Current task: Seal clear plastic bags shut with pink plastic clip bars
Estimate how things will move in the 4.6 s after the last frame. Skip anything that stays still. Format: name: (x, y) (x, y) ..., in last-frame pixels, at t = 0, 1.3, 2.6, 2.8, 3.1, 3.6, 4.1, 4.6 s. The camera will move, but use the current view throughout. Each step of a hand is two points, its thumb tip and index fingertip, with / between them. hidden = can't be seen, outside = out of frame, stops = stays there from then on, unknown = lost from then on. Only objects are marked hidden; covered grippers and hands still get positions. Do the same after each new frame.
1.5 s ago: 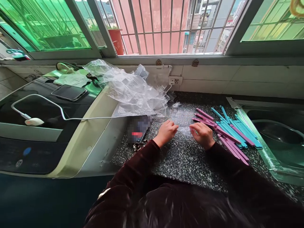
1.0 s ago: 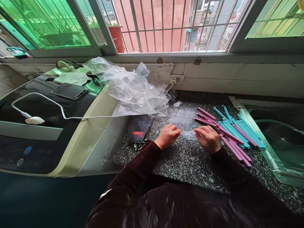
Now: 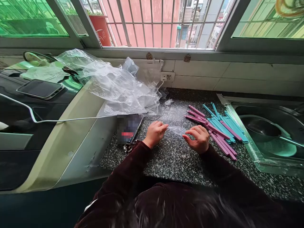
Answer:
small clear plastic bag: (177, 130) (178, 128) (178, 127) (179, 128) (178, 129) (177, 132) (173, 138) (173, 137)
left hand: (167, 127)/(168, 126) (168, 127)/(169, 129) (167, 128)/(168, 129) (168, 128)/(169, 129) (169, 128)/(168, 131) (168, 128)/(166, 130) (169, 132)/(169, 134) (168, 130)/(168, 133)
right hand: (182, 134)/(185, 134) (185, 132)/(186, 131) (186, 130)/(188, 132) (188, 128)/(189, 132) (188, 129)/(188, 130) (188, 128)/(188, 132) (179, 132)/(179, 132) (178, 133)/(178, 133)

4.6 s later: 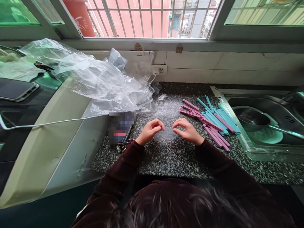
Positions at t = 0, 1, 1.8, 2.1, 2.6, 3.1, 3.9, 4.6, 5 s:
small clear plastic bag: (168, 134) (170, 127) (171, 132) (170, 133) (169, 135) (169, 136) stops
left hand: (162, 127)/(162, 130) (165, 123)/(163, 128) (167, 126)/(165, 129) (165, 125)/(163, 128) (166, 128)/(165, 128) (167, 129)/(165, 132) stops

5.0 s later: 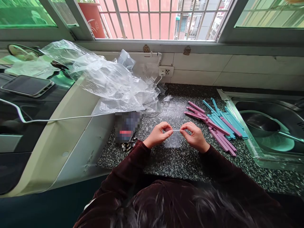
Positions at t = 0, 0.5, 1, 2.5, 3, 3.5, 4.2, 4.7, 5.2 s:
small clear plastic bag: (173, 139) (174, 137) (173, 139) (174, 134) (169, 127) (173, 136) (175, 133) (172, 131) (170, 131)
left hand: (173, 131)/(171, 132) (172, 129)/(170, 132) (172, 131)/(170, 133) (171, 125)/(167, 128) (163, 119)/(160, 123) (173, 127)/(168, 129) (174, 129)/(174, 128) (169, 126)/(169, 129) (168, 126)/(168, 129)
right hand: (180, 130)/(181, 132) (181, 130)/(182, 133) (179, 132)/(180, 133) (179, 129)/(181, 133) (174, 135)/(175, 140) (177, 130)/(177, 131) (178, 126)/(178, 129) (201, 108)/(202, 109) (198, 107)/(200, 109)

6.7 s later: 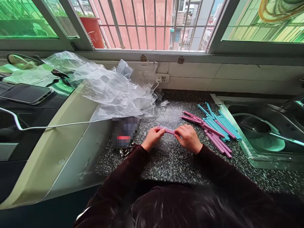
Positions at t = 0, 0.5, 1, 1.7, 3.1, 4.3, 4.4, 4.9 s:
pink plastic clip bar: (170, 131) (169, 132) (170, 132) (169, 131) (171, 129) (178, 129) (178, 129) (181, 128)
left hand: (166, 129)/(163, 133) (169, 130)/(167, 135) (161, 125)/(166, 137) (161, 124)/(167, 135) (163, 124)/(165, 134) (164, 124)/(164, 134) (163, 124)/(164, 133) (160, 123)/(162, 130)
right hand: (175, 134)/(175, 134) (170, 134)/(171, 133) (172, 134)/(171, 133) (173, 133)/(170, 132) (175, 130)/(173, 129) (181, 127)/(180, 125) (182, 126)/(181, 125) (186, 124)/(187, 125)

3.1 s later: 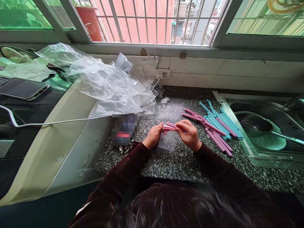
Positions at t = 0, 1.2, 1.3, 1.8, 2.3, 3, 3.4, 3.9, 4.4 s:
small clear plastic bag: (168, 139) (166, 137) (166, 137) (164, 135) (163, 134) (162, 132) stops
pink plastic clip bar: (171, 127) (178, 127) (179, 127) (182, 126) (181, 126) (181, 125) (180, 124) (178, 125) (179, 127)
left hand: (164, 121)/(165, 131) (164, 121)/(164, 131) (164, 121)/(164, 131) (161, 120)/(162, 128) (159, 118)/(161, 127) (157, 117)/(158, 124) (156, 117)/(155, 124) (156, 117)/(156, 126) (157, 118)/(156, 126)
right hand: (176, 127)/(174, 126) (182, 125)/(181, 123) (183, 124)/(182, 123) (187, 122)/(188, 122) (190, 122)/(191, 123) (193, 123)/(192, 122) (194, 124)/(192, 123) (191, 125)/(190, 124) (184, 129)/(186, 125)

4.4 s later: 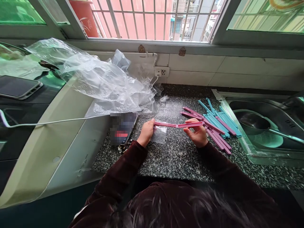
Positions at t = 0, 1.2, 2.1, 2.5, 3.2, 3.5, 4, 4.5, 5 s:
small clear plastic bag: (160, 132) (163, 133) (168, 131) (167, 131) (166, 131) (166, 131) (167, 131) (167, 131) (168, 133)
pink plastic clip bar: (178, 126) (182, 129) (185, 125) (182, 128) (179, 129) (179, 129) (179, 127) (176, 128) (172, 127)
left hand: (156, 117)/(155, 125) (160, 120)/(160, 127) (167, 128)/(166, 128) (166, 125)/(163, 129) (165, 124)/(163, 127) (165, 125)/(161, 127) (163, 124)/(161, 125) (166, 125)/(163, 128) (167, 125)/(165, 130)
right hand: (183, 128)/(185, 124) (178, 129)/(180, 129) (182, 125)/(183, 125) (179, 128)/(180, 127) (177, 130)/(177, 129) (177, 132)/(178, 128) (185, 128)/(184, 127) (183, 128)/(183, 127) (178, 129)/(178, 127)

